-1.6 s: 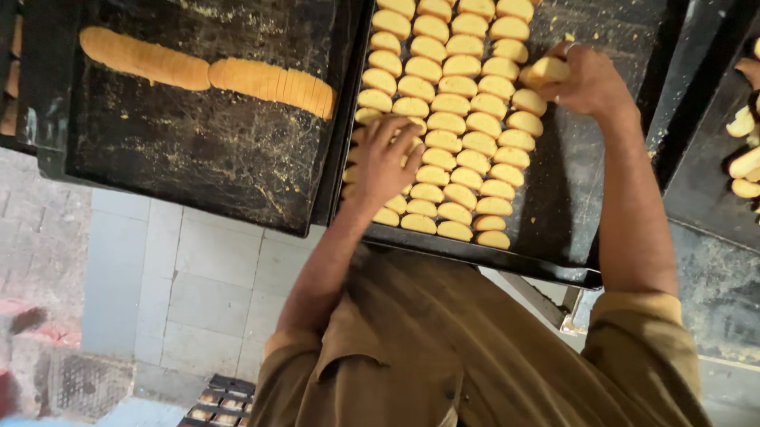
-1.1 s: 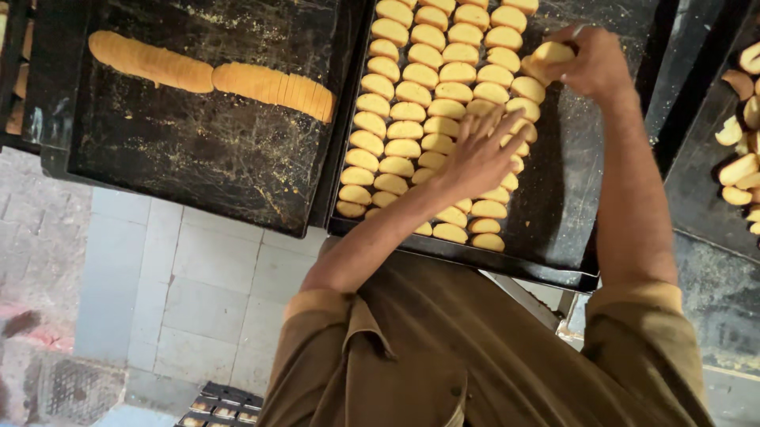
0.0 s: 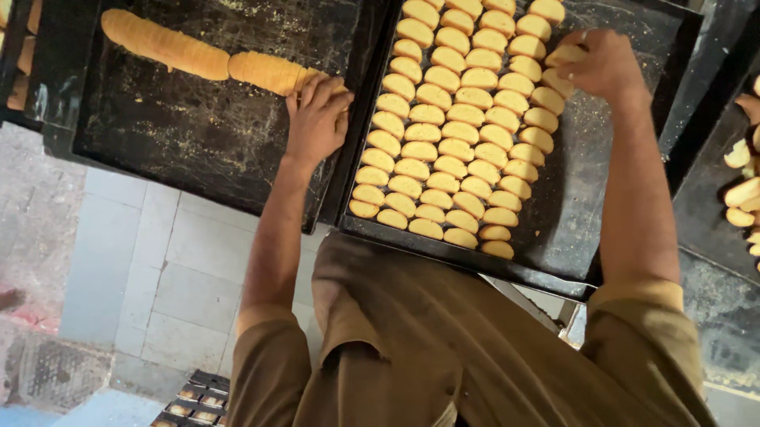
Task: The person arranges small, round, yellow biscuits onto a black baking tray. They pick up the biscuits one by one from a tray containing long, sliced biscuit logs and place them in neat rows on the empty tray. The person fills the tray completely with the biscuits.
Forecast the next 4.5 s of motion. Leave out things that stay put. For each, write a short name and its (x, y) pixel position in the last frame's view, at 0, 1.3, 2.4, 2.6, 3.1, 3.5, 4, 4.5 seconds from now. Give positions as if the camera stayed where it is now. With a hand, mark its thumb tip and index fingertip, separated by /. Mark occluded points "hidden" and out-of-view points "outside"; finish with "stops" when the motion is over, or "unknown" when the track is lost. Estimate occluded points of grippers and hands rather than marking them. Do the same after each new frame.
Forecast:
bunch of yellow biscuit slices: (325, 87) (312, 127) (584, 30) (589, 23) (596, 16) (536, 197) (512, 266) (514, 243)
left hand: (344, 117)/(350, 99) (319, 148)/(295, 107) (442, 155)/(435, 131) (440, 153)/(432, 135) (436, 150)/(430, 132) (419, 147)/(412, 128) (453, 185)/(448, 155) (498, 254)/(505, 233)
right hand: (561, 70)/(567, 47) (345, 206)/(333, 169) (582, 45)/(584, 31) (590, 39)/(591, 25) (590, 27)/outside (538, 210)/(531, 187) (508, 276)/(510, 253) (515, 256)/(515, 230)

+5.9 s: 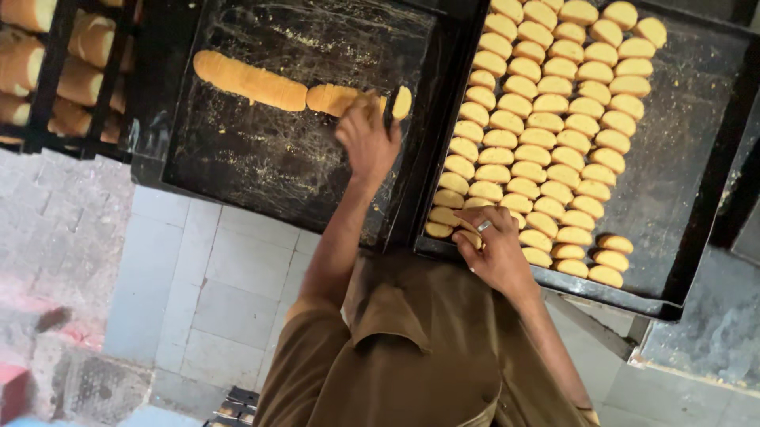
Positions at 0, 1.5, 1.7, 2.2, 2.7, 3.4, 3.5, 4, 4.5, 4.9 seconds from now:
bunch of yellow biscuit slices: (366, 104) (421, 137) (502, 205) (680, 220) (683, 227) (686, 204) (683, 204) (678, 190) (672, 187) (668, 185)
bunch of yellow biscuit slices: (325, 98) (325, 98) (325, 98) (325, 98) (325, 98) (325, 98) (325, 98) (325, 98) (325, 98) (348, 100)
left hand: (398, 119)/(373, 90) (432, 153)/(397, 110) (506, 227)/(498, 156) (596, 247)/(597, 215) (651, 302)/(669, 263) (651, 304)/(671, 271) (651, 300)/(672, 265) (636, 296)/(660, 276) (503, 164)/(510, 154) (389, 117)/(383, 96)
right hand: (457, 238)/(457, 214) (463, 227)/(478, 200) (497, 222)/(526, 191) (658, 231)/(669, 210) (679, 245)/(679, 221) (685, 216)/(689, 189) (681, 225)/(683, 191) (689, 198)/(690, 170) (670, 190)/(685, 168) (493, 236)/(496, 215)

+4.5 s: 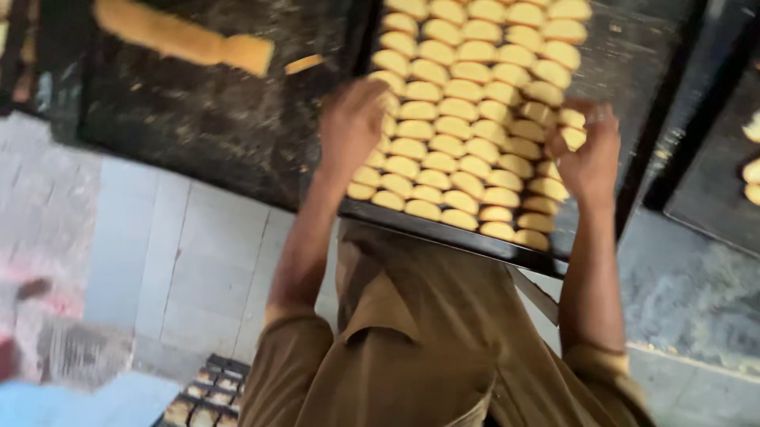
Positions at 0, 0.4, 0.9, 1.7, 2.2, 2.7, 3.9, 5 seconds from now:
bunch of yellow biscuit slices: (247, 53) (243, 52) (272, 68) (498, 173) (597, 92) (599, 65) (600, 54) (603, 29)
left hand: (380, 112)/(386, 99) (284, 69)/(272, 45) (286, 76)/(235, 40) (500, 181)/(469, 152) (510, 155)/(490, 125) (505, 168)/(502, 150) (565, 128)/(566, 121) (470, 207)/(466, 191)
right hand: (549, 137)/(562, 112) (364, 186)/(362, 162) (334, 184)/(331, 152) (469, 188)/(506, 143) (574, 111)/(615, 78) (584, 83)/(622, 50) (592, 74)/(605, 45) (604, 44)/(602, 17)

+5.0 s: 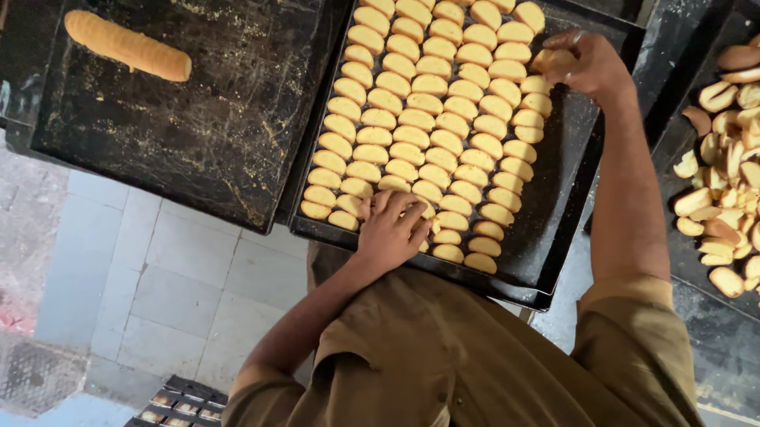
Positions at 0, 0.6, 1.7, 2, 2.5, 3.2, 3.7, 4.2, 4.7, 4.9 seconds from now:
bunch of yellow biscuit slices: (552, 61) (570, 28) hidden hidden hidden hidden hidden hidden hidden hidden
bunch of yellow biscuit slices: (160, 61) (160, 61) (160, 61) (151, 75) (135, 95) (167, 122) (300, 213) (459, 264) (507, 255) (503, 257)
left hand: (428, 226)/(424, 210) (428, 233)/(435, 222) (184, 102)/(128, 66) (182, 95)/(119, 62) (159, 115)/(99, 79) (194, 139)/(134, 105) (305, 247)/(307, 169) (450, 265)/(453, 213) (478, 264)/(484, 259) (485, 274)/(484, 271)
right hand: (553, 75)/(551, 50) (568, 36)/(568, 19) (430, 233)/(436, 219) (411, 237)/(420, 220) (447, 247)/(454, 247) (443, 220)/(449, 213) (300, 233)/(296, 207) (443, 269)/(463, 253) (505, 270)/(505, 245) (504, 268)/(503, 244)

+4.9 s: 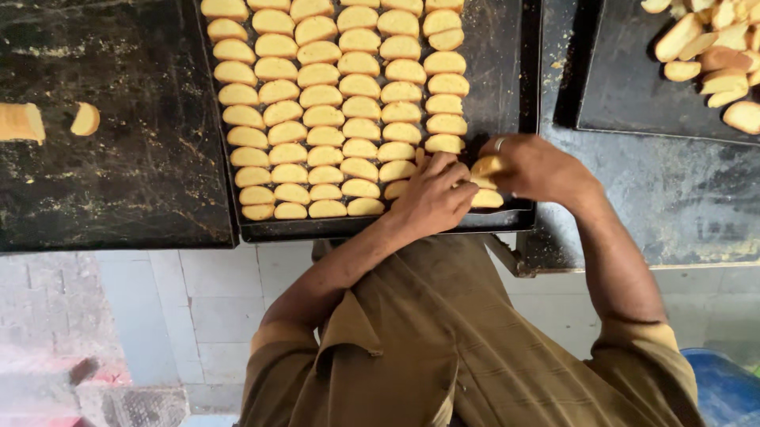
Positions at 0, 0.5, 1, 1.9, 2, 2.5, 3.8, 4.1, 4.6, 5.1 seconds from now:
bunch of yellow biscuit slices: (488, 167) (494, 140) (490, 119) (480, 132) stops
bunch of yellow biscuit slices: (19, 122) (19, 122) (19, 122) (19, 122) (19, 122) (2, 120) (2, 127) (12, 127) (229, 163) (477, 71)
left hand: (471, 192)/(469, 190) (448, 146)/(456, 132) (462, 157)/(470, 145) (103, 106)/(81, 94) (86, 104)/(62, 95) (78, 113)/(43, 107) (70, 127)/(1, 129) (81, 123)/(26, 123) (297, 180)/(271, 115) (436, 205)/(430, 162)
right hand: (493, 179)/(483, 152) (498, 153)/(488, 128) (491, 128)/(481, 105) (350, 150)/(335, 128) (325, 157)/(308, 135) (276, 170)/(262, 154) (253, 176)/(245, 162) (248, 180)/(236, 165) (296, 193)/(287, 143) (484, 89)/(484, 51)

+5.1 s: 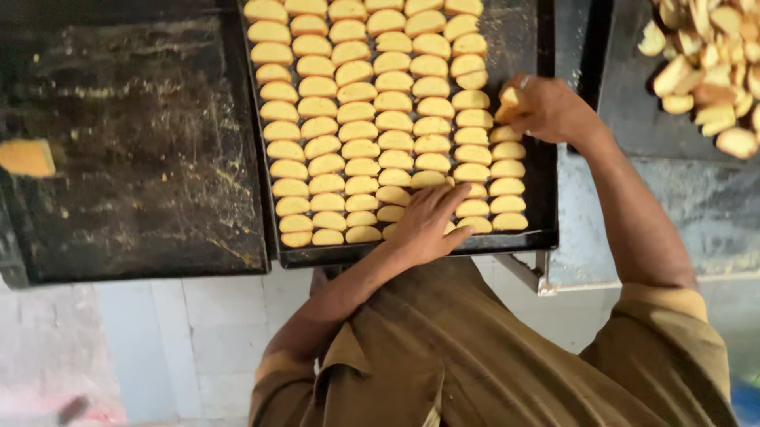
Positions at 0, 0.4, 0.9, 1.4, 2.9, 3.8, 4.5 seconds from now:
bunch of yellow biscuit slices: (513, 104) (519, 83) (519, 68) (513, 63) hidden (492, 52) (492, 52)
rounded end bunch of biscuit slices: (26, 158) (26, 158) (26, 158) (26, 158) (51, 125) (162, 170) (360, 197)
left hand: (468, 225)/(464, 184) (474, 213)/(476, 182) (527, 144)/(536, 118) (518, 143)/(527, 117) (86, 130)/(21, 121) (188, 187)/(152, 161) (344, 218)/(344, 209)
right hand: (509, 120)/(509, 86) (520, 95)/(513, 70) (512, 78)/(512, 53) (514, 76)/(508, 58) (387, 163)/(386, 139) (249, 253)/(231, 242) (349, 210)/(368, 184)

